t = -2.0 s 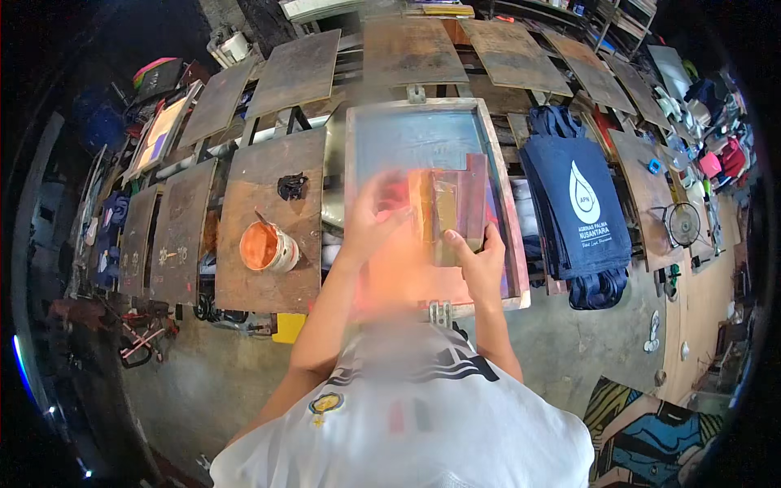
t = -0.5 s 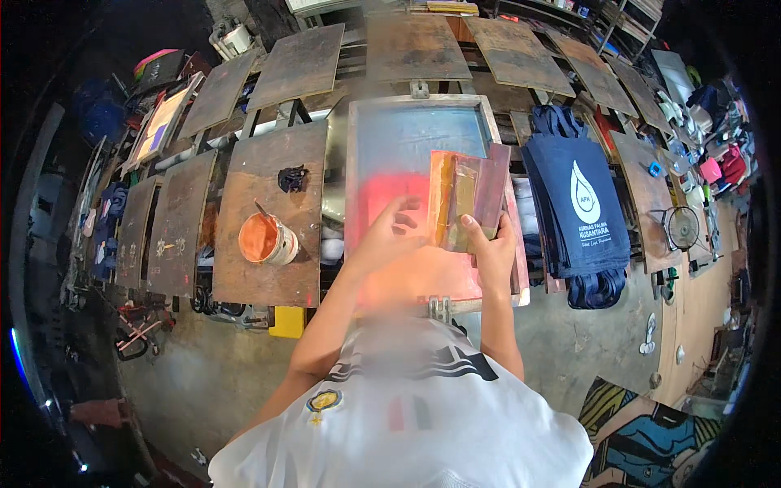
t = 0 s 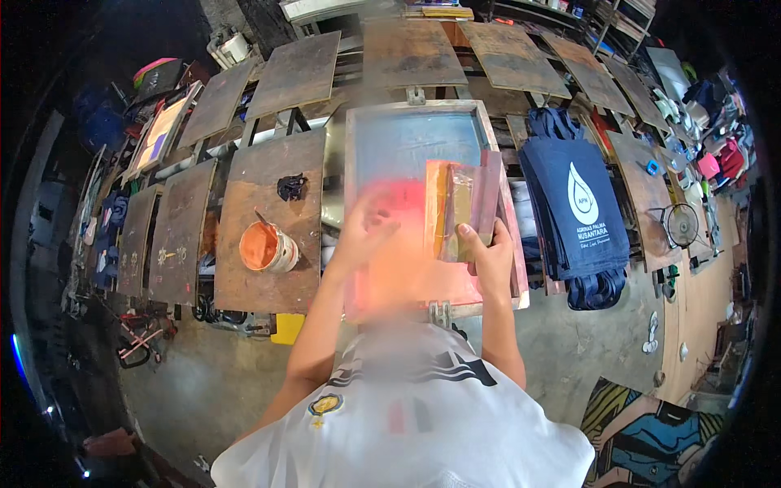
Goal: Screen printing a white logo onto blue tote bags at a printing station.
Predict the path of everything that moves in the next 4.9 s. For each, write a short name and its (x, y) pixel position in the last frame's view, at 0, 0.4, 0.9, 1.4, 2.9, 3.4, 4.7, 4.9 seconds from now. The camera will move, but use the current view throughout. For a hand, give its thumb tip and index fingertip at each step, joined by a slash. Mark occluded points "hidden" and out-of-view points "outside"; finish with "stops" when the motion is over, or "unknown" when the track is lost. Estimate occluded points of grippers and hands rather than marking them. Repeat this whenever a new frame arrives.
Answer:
wooden squeegee with orange ink: (461, 210) (448, 213) (439, 218) (437, 226) (394, 297) stops
left hand: (395, 226)/(386, 194) (407, 225)/(381, 173) (406, 219)/(379, 166) (395, 202)/(362, 152) (291, 258)/(296, 249) (248, 180)/(249, 175) (296, 178)/(295, 182) (281, 163)/(286, 169)
right hand: (465, 225)/(474, 222) (451, 229)/(463, 224) (443, 237)/(457, 228) (439, 245)/(454, 238) (425, 291)/(421, 277) (426, 305)/(420, 295) stops

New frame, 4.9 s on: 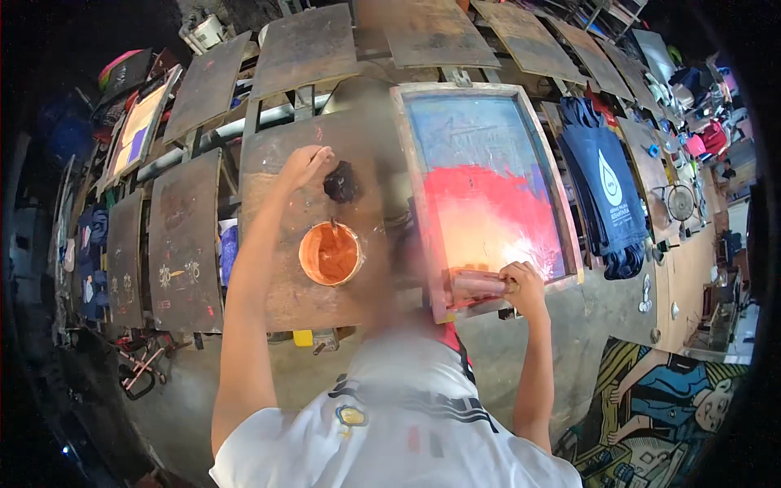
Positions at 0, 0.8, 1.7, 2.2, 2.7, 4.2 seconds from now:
wooden squeegee with orange ink: (478, 285) (481, 279) (480, 280) (479, 278) (478, 266) (470, 260)
left hand: (324, 150)/(326, 157) (337, 168)/(340, 158) (350, 172)/(346, 173) (311, 136)/(345, 136) (353, 185)/(371, 184) (448, 295)/(450, 291)
right hand: (505, 291)/(505, 278) (500, 283)/(505, 267) (501, 283)/(507, 269) (501, 280)/(504, 268) (499, 266)/(503, 252) (497, 260)/(497, 252)

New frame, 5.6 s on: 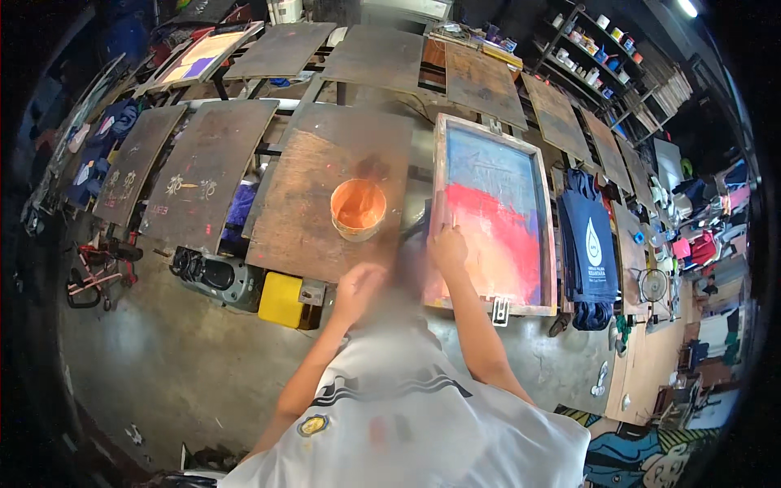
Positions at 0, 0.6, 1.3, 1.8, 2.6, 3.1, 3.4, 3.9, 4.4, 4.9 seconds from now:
wooden squeegee with orange ink: (444, 226) (445, 239) (453, 241) stops
left hand: (378, 275)/(383, 271) (407, 289)/(409, 286) (420, 288)/(410, 273) (409, 285)/(404, 283) (408, 279)/(403, 279) (407, 277)/(404, 278) (402, 278)/(399, 278) (401, 279)/(396, 278) (405, 282)/(408, 286) (396, 265)/(396, 278)
right hand: (429, 234)/(447, 230) (426, 256)/(438, 243) (494, 270)/(499, 261) (536, 292)/(548, 279) (541, 290)/(553, 272) (541, 290)/(554, 270) (541, 290)/(555, 270) (542, 290)/(556, 268) (542, 291)/(556, 269) (539, 289)/(546, 281)

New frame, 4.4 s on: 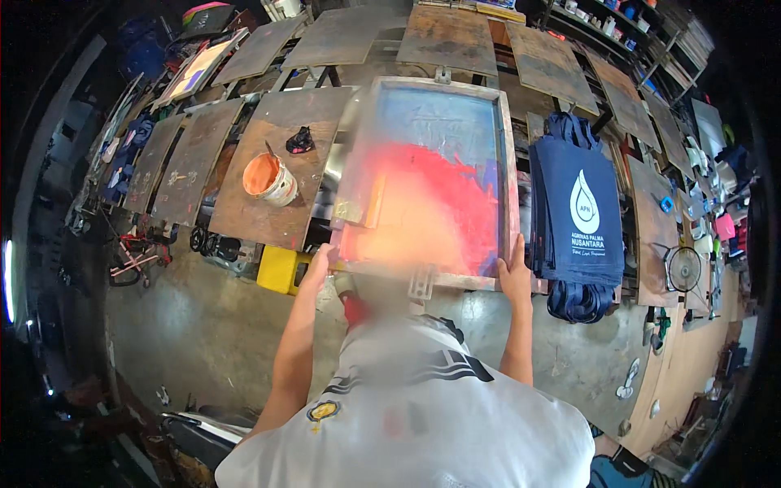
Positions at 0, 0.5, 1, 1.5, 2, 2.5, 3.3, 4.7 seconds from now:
wooden printing screen with red and blue mesh: (430, 176) (431, 176) (432, 173) (428, 154) (392, 130) (218, 188) (143, 279) (129, 198)
left hand: (329, 243)/(341, 248) (324, 227)/(336, 241) (325, 225)/(331, 241) (321, 221)/(332, 239) (282, 237)/(296, 246) (193, 314)/(213, 318) (162, 363)/(178, 365) (114, 253)/(124, 260)
right hand: (501, 262)/(523, 235) (501, 260)/(517, 250) (501, 257)/(507, 259) (499, 247)/(506, 255) (492, 249)/(496, 241) (354, 252)/(365, 242) (207, 264)/(215, 259) (166, 220)/(172, 220)

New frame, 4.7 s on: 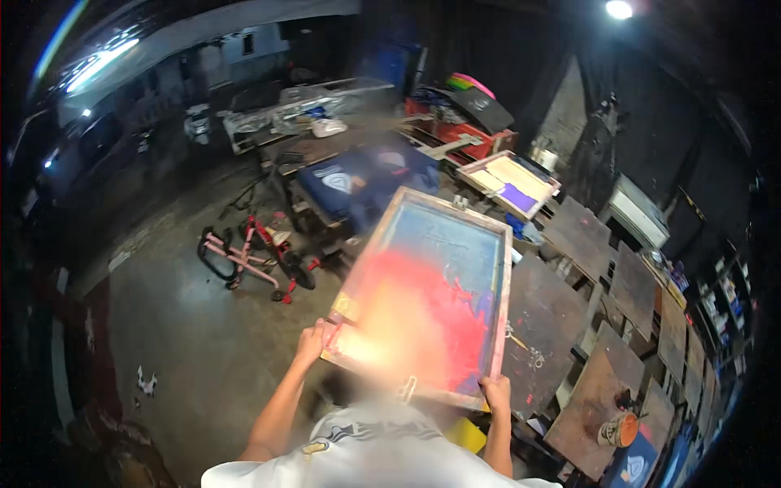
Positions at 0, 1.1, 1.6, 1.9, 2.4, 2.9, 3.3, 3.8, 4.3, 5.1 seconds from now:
wooden printing screen with red and blue mesh: (427, 289) (484, 290) (481, 290) (480, 289) (478, 287) stops
left hand: (320, 320)/(323, 338) (397, 266)/(391, 283) (397, 268)/(392, 282) (395, 283)/(392, 281) (392, 282)/(388, 273) (394, 290)/(390, 279) (394, 333)/(393, 325) (378, 362)/(386, 364) (442, 458)/(440, 452) outside
right hand: (483, 383)/(484, 386) (496, 367)/(495, 375) (491, 363)/(495, 371) (487, 364)/(497, 372) (482, 365)/(491, 372) (475, 367)/(487, 370) (471, 380)/(481, 378) (414, 439)/(419, 436) outside outside

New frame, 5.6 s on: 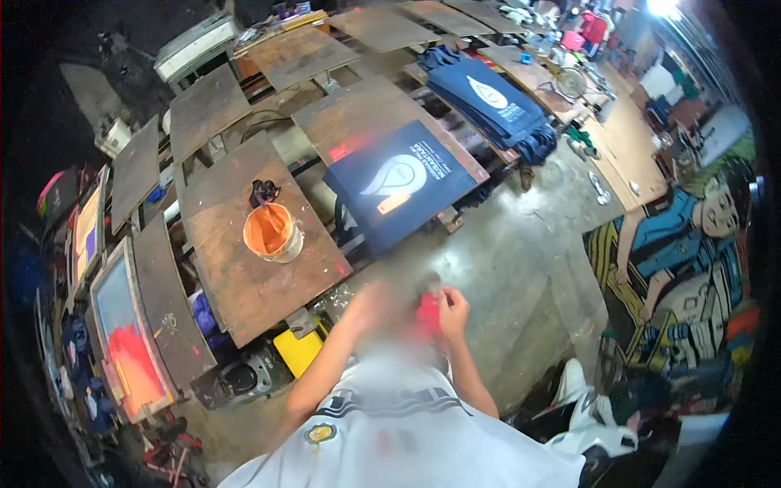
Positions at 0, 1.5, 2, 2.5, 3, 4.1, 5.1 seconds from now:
blue tote bag with white logo and orange patch: (398, 183) (415, 160) (411, 157) (420, 151) (420, 157) (396, 199) (391, 226)
left hand: (384, 283)/(389, 284) (402, 155)/(399, 154) (417, 148)/(413, 163) (434, 159)/(425, 174) (440, 171)/(429, 171) (360, 260)/(366, 257) (396, 265)/(374, 255)
right hand: (442, 292)/(439, 292) (443, 156)/(442, 158) (435, 182)/(441, 172) (445, 161)/(449, 160) (462, 164)/(465, 159) (459, 197)/(459, 184) (463, 201)/(464, 195)

